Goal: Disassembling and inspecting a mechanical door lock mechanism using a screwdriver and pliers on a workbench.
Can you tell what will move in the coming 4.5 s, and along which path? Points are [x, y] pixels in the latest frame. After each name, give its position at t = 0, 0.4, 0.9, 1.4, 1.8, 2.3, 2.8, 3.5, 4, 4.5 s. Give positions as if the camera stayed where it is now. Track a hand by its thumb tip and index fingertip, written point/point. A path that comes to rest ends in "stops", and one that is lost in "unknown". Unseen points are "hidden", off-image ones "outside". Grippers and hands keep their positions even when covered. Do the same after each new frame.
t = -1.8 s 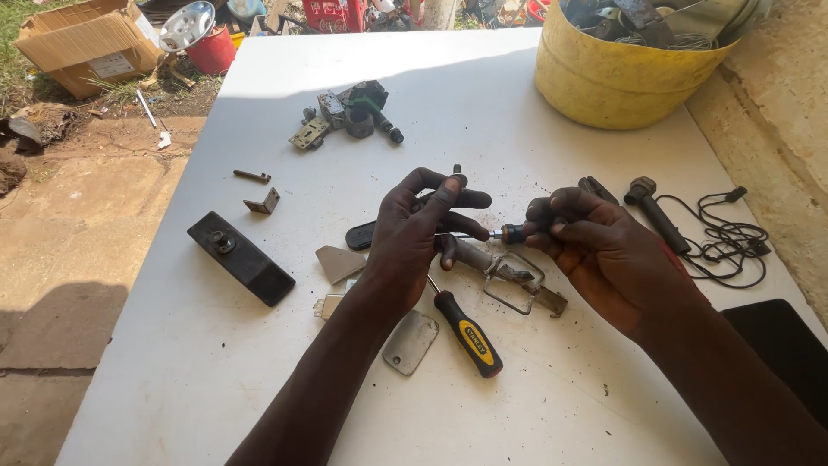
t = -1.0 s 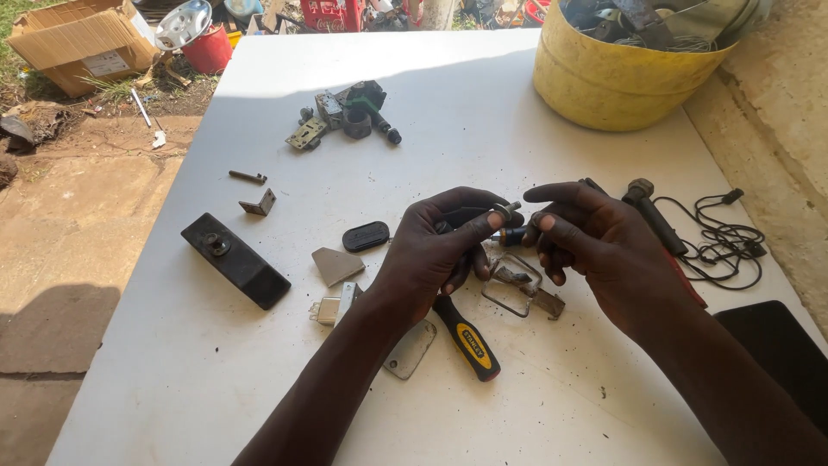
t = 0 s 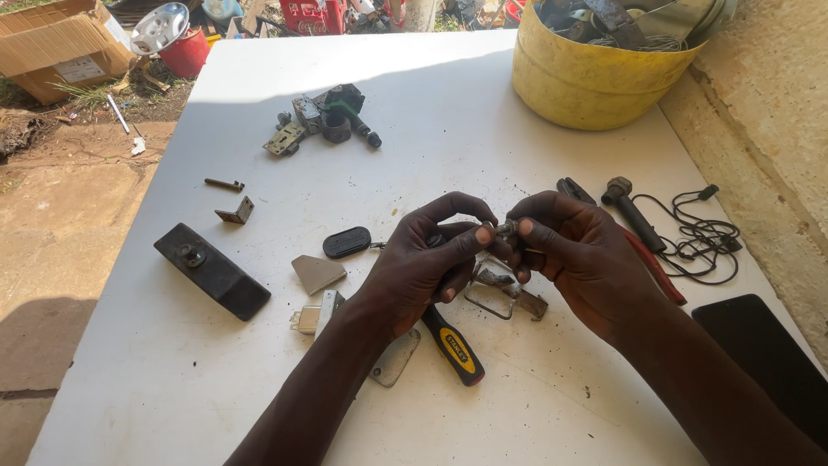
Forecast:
black cylindrical handle piece: [476, 233] [470, 229] [466, 229] [473, 231] [474, 226] [457, 232] [461, 234] [457, 230] [460, 235] [463, 237]
left hand: [489, 231]/[487, 227] [483, 226]/[482, 220] [484, 227]/[481, 224] [487, 230]/[486, 227] [476, 210]/[488, 223] [484, 222]/[478, 249] [483, 236]/[489, 230] [477, 234]/[486, 223] [484, 238]/[491, 228] [489, 239]/[494, 229]
right hand: [522, 227]/[517, 226] [514, 234]/[506, 221] [511, 228]/[504, 235] [509, 226]/[508, 255] [511, 228]/[509, 244] [510, 227]/[508, 235] [514, 229]/[498, 238] [494, 249]/[492, 246] [516, 227]/[508, 270] [519, 224]/[507, 267]

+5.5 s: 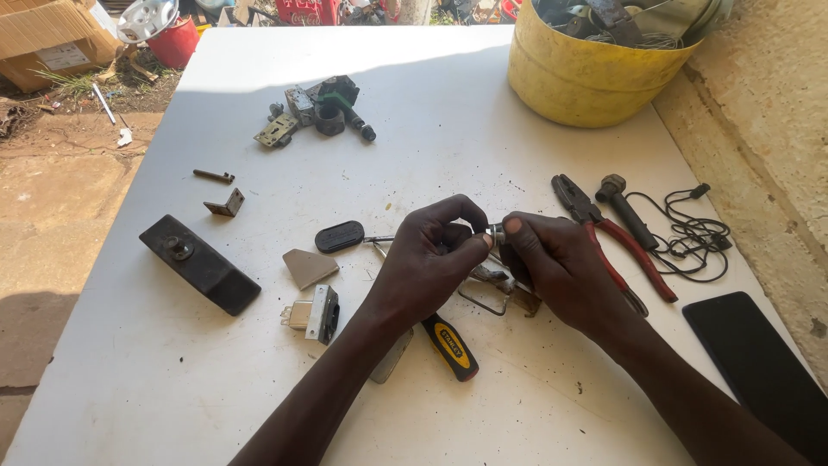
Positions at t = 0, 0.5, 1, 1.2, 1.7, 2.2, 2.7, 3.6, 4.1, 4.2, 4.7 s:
right hand: [514, 220]/[507, 270] [497, 241]/[491, 234] [513, 217]/[494, 253] [514, 219]/[496, 267] [498, 239]/[487, 234] [514, 215]/[498, 252] [511, 224]/[497, 258] [511, 223]/[498, 256] [506, 236]/[490, 237] [508, 227]/[492, 249] [520, 218]/[501, 257]

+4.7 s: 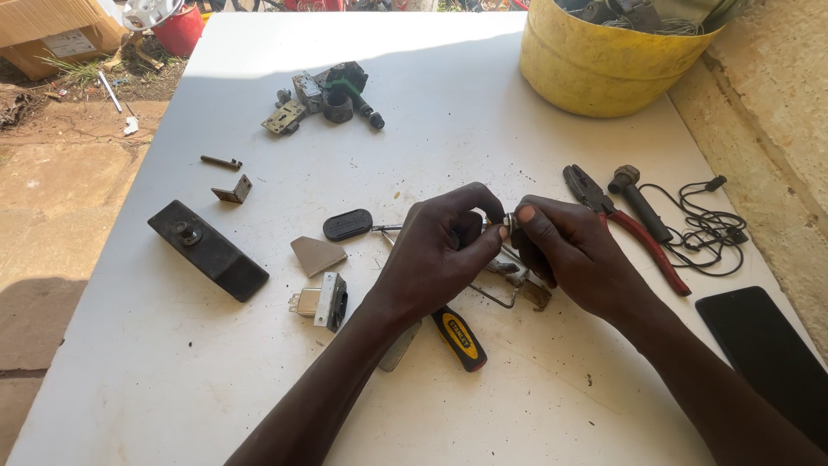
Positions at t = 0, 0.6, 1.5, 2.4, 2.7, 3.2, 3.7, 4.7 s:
black cylindrical handle piece: [475, 228] [476, 228] [473, 226] [442, 219] [447, 212] [453, 222] [481, 202] [497, 224]
small metal nut: [514, 221] [512, 224] [507, 228] outside hidden hidden hidden hidden
left hand: [504, 230]/[514, 223] [500, 232]/[510, 225] [497, 235]/[505, 223] [477, 218]/[478, 195] [453, 224]/[479, 200] [488, 207]/[495, 237] [480, 203]/[486, 157] [491, 215]/[494, 208]
right hand: [529, 207]/[509, 247] [519, 218]/[503, 241] [517, 231]/[490, 241] [645, 11]/outside outside outside [497, 226]/[496, 205] [516, 207]/[499, 210]

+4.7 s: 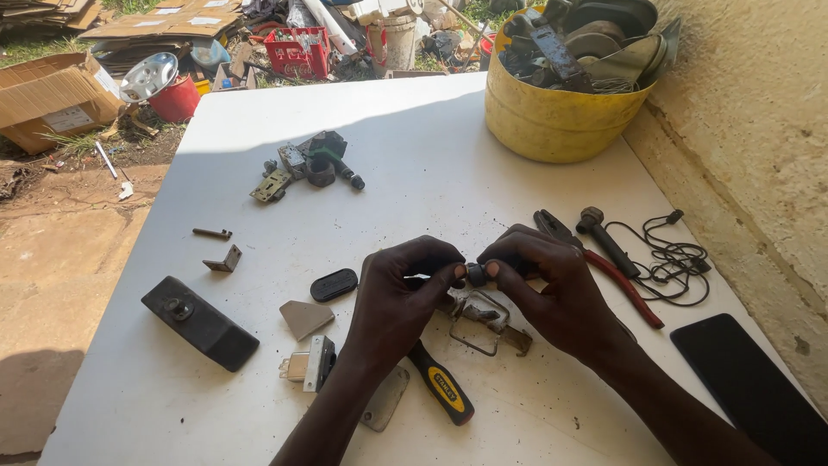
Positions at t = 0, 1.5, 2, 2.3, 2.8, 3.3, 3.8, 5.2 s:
left hand: [464, 267]/[467, 259] [477, 275]/[485, 246] [473, 268]/[479, 248] [475, 271]/[482, 246] [470, 267]/[475, 246] [469, 266]/[477, 244] [467, 266]/[475, 247] [465, 263]/[472, 249]
right hand: [486, 258]/[472, 262] [499, 257]/[486, 261] [488, 277]/[484, 258] [486, 276]/[482, 259] [486, 273]/[486, 251] [494, 255]/[490, 264] [485, 272]/[485, 257] [485, 274]/[483, 251]

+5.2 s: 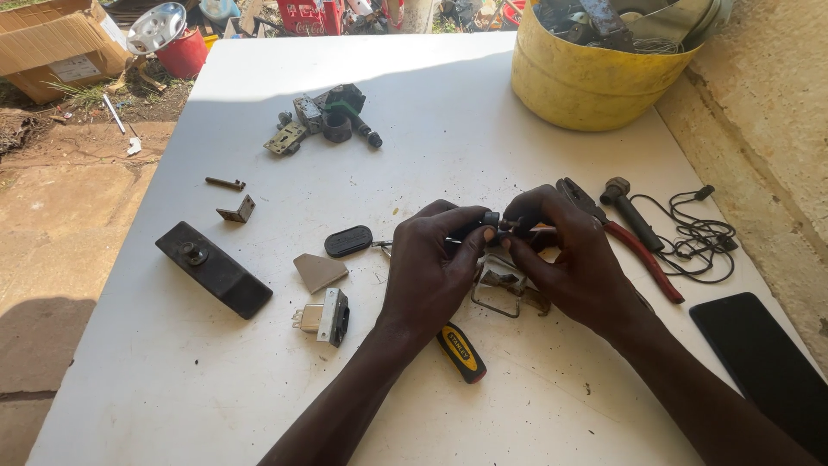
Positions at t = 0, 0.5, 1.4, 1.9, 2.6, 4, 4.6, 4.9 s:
right hand: [504, 238]/[504, 214] [519, 215]/[505, 227] [504, 237]/[515, 203] [499, 225]/[500, 222] [508, 236]/[501, 208] [503, 242]/[512, 209] [512, 225]/[510, 217] [508, 230]/[504, 216]

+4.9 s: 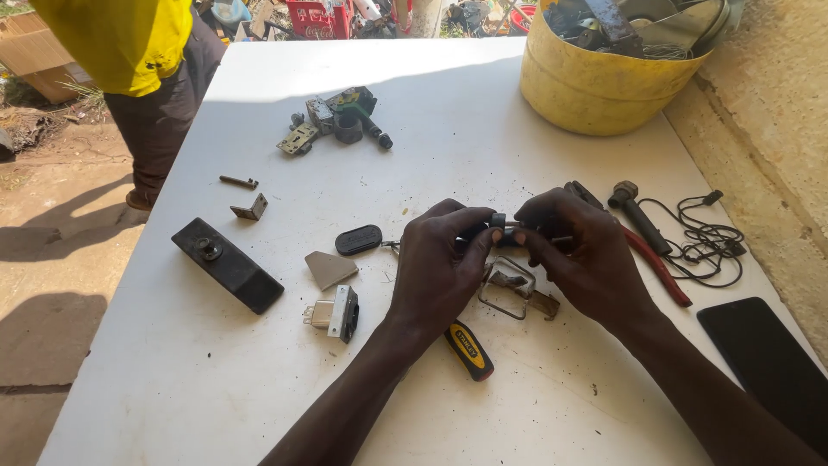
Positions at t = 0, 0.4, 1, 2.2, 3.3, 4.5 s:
black cylindrical handle piece: [494, 220] [495, 222] [497, 225] [492, 227] [503, 234] [530, 235]
thin threaded metal rod: [512, 224] [513, 226] [514, 229] [513, 231] hidden [478, 203]
left hand: [493, 227]/[498, 213] [494, 230]/[499, 213] [497, 230]/[499, 215] [491, 236]/[495, 218] [503, 243]/[508, 216] [466, 214]/[488, 212]
right hand: [515, 232]/[512, 218] [514, 239]/[512, 209] [527, 221]/[520, 251] [517, 250]/[510, 210] [524, 225]/[502, 239] [548, 223]/[507, 216]

